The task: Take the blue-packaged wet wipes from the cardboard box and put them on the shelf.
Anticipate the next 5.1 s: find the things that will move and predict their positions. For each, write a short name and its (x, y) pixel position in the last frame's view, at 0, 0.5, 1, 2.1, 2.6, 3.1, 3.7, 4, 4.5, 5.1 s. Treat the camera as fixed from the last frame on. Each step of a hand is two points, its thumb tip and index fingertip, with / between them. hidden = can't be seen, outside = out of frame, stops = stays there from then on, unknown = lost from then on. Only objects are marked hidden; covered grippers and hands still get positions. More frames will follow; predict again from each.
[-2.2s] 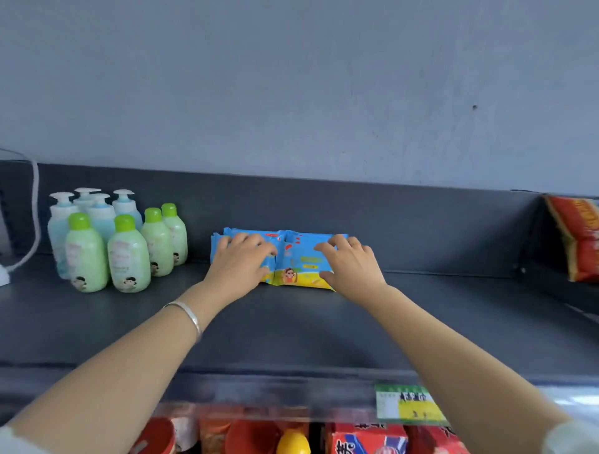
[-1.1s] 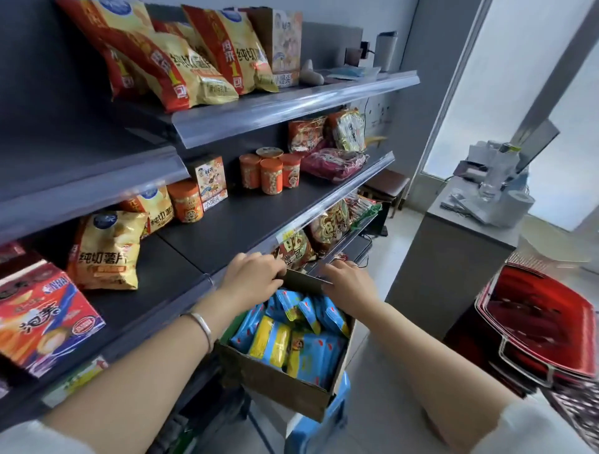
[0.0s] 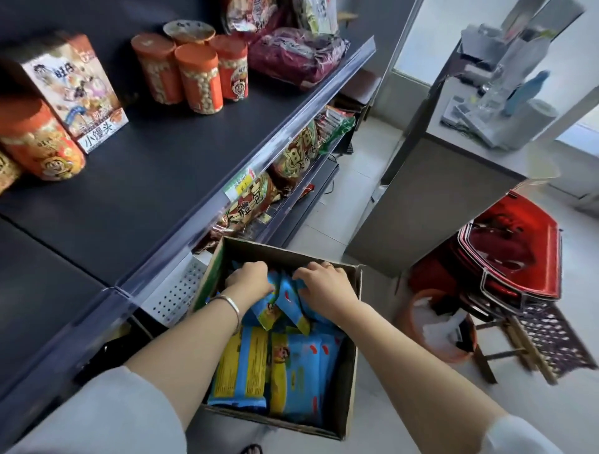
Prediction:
blue wet wipes pack: (266, 301) (224, 295) (183, 276) hidden hidden hidden hidden hidden hidden hidden
blue wet wipes pack: (292, 304) (293, 307) (257, 269) hidden hidden hidden hidden hidden hidden hidden
left hand: (273, 285)/(258, 280) (225, 282)/(220, 269) (183, 265)/(169, 246) unknown
right hand: (300, 283)/(292, 270) (290, 281)/(273, 278) (261, 269)/(263, 256) unknown

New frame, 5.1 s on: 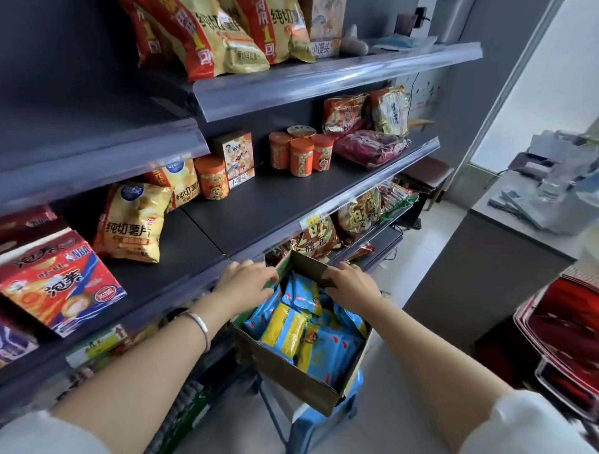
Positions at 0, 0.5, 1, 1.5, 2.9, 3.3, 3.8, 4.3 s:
blue wet wipes pack: (302, 295) (302, 295) (292, 295) (302, 298) hidden hidden outside outside
blue wet wipes pack: hidden hidden (310, 300) (321, 291) outside outside outside outside
left hand: (274, 283)/(279, 274) (278, 278)/(281, 274) (282, 285)/(281, 285) (290, 288)/(289, 280) outside unknown
right hand: (327, 283)/(323, 273) (315, 282)/(301, 276) (309, 285)/(297, 282) (322, 279)/(315, 282) outside outside outside outside

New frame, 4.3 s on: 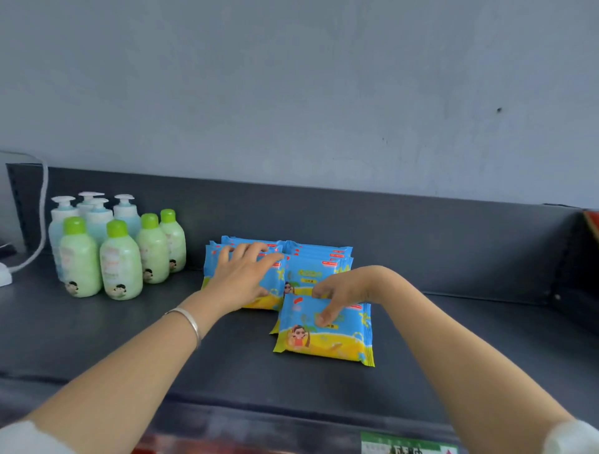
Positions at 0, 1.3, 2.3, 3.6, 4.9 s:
blue wet wipes pack: (243, 280) (225, 279) hidden hidden hidden
blue wet wipes pack: (326, 328) (320, 283) stops
left hand: (271, 285)/(281, 246) (262, 290)/(279, 251) outside outside outside
right hand: (312, 321)/(309, 295) (318, 286)/(318, 253) outside outside outside

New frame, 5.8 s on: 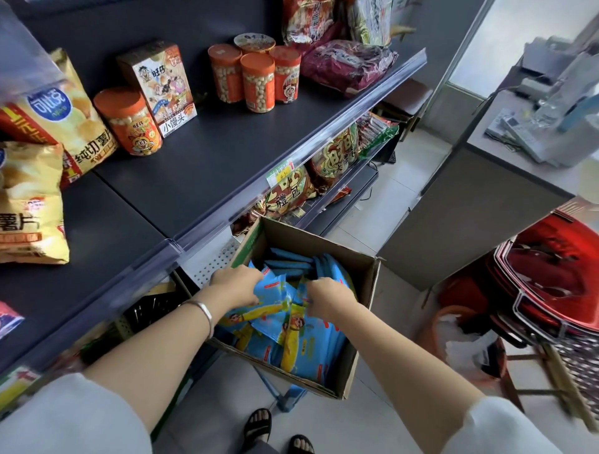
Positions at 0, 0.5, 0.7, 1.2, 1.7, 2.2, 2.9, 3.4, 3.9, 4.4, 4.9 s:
blue wet wipes pack: (256, 299) (261, 299) (246, 280) hidden hidden hidden hidden hidden hidden hidden hidden
blue wet wipes pack: (306, 343) (305, 340) (301, 303) outside hidden hidden hidden hidden hidden hidden hidden
left hand: (261, 295)/(251, 288) (262, 294)/(253, 284) (246, 277)/(240, 267) unknown
right hand: (311, 306)/(314, 299) (310, 334)/(312, 309) (307, 299)/(302, 277) outside/(1, 44) unknown

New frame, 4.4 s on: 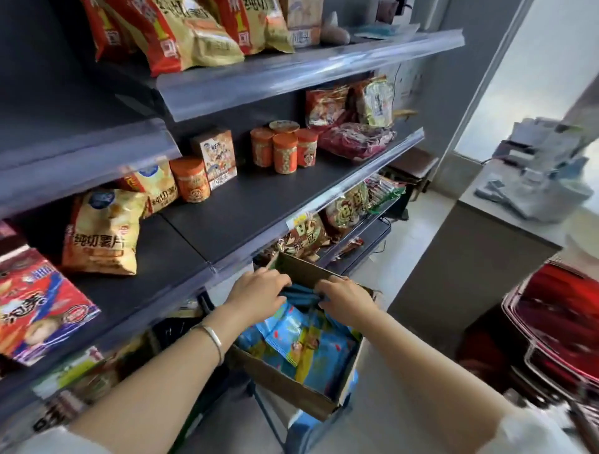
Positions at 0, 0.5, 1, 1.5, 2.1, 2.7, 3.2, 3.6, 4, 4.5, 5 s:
blue wet wipes pack: (286, 332) (290, 337) (288, 333) (231, 257) outside hidden hidden hidden hidden hidden hidden
blue wet wipes pack: (320, 357) (316, 362) (318, 362) (280, 264) outside outside outside outside outside stops
left hand: (286, 290)/(291, 277) (285, 326)/(287, 313) (292, 327)/(284, 315) (231, 253)/(224, 237) outside unknown
right hand: (319, 301)/(316, 286) (329, 348)/(331, 332) (327, 353)/(329, 337) (286, 255)/(292, 250) outside unknown

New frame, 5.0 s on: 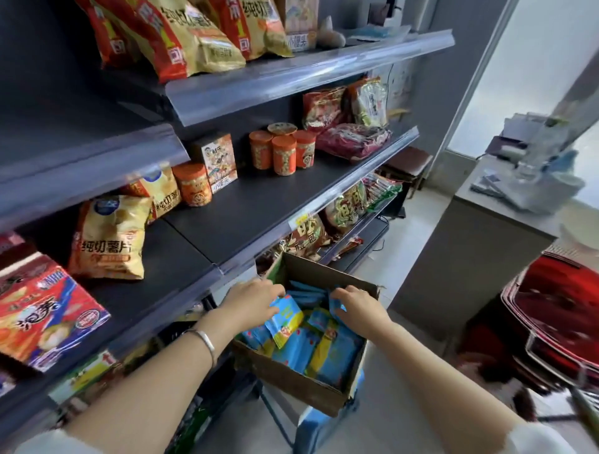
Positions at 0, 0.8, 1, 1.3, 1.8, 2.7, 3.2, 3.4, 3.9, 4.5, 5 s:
blue wet wipes pack: (284, 320) (285, 324) (288, 319) (287, 309) (277, 248) outside hidden hidden hidden hidden hidden
blue wet wipes pack: (334, 353) (328, 356) (328, 357) (324, 340) (312, 271) outside hidden hidden outside outside hidden
left hand: (280, 302)/(286, 289) (289, 306)/(300, 288) (292, 311)/(301, 283) (292, 307)/(289, 299) (277, 249)/(272, 235) outside unknown
right hand: (333, 307)/(329, 293) (341, 347)/(344, 332) (342, 347)/(342, 333) (329, 334)/(333, 324) (313, 266)/(320, 264) outside unknown

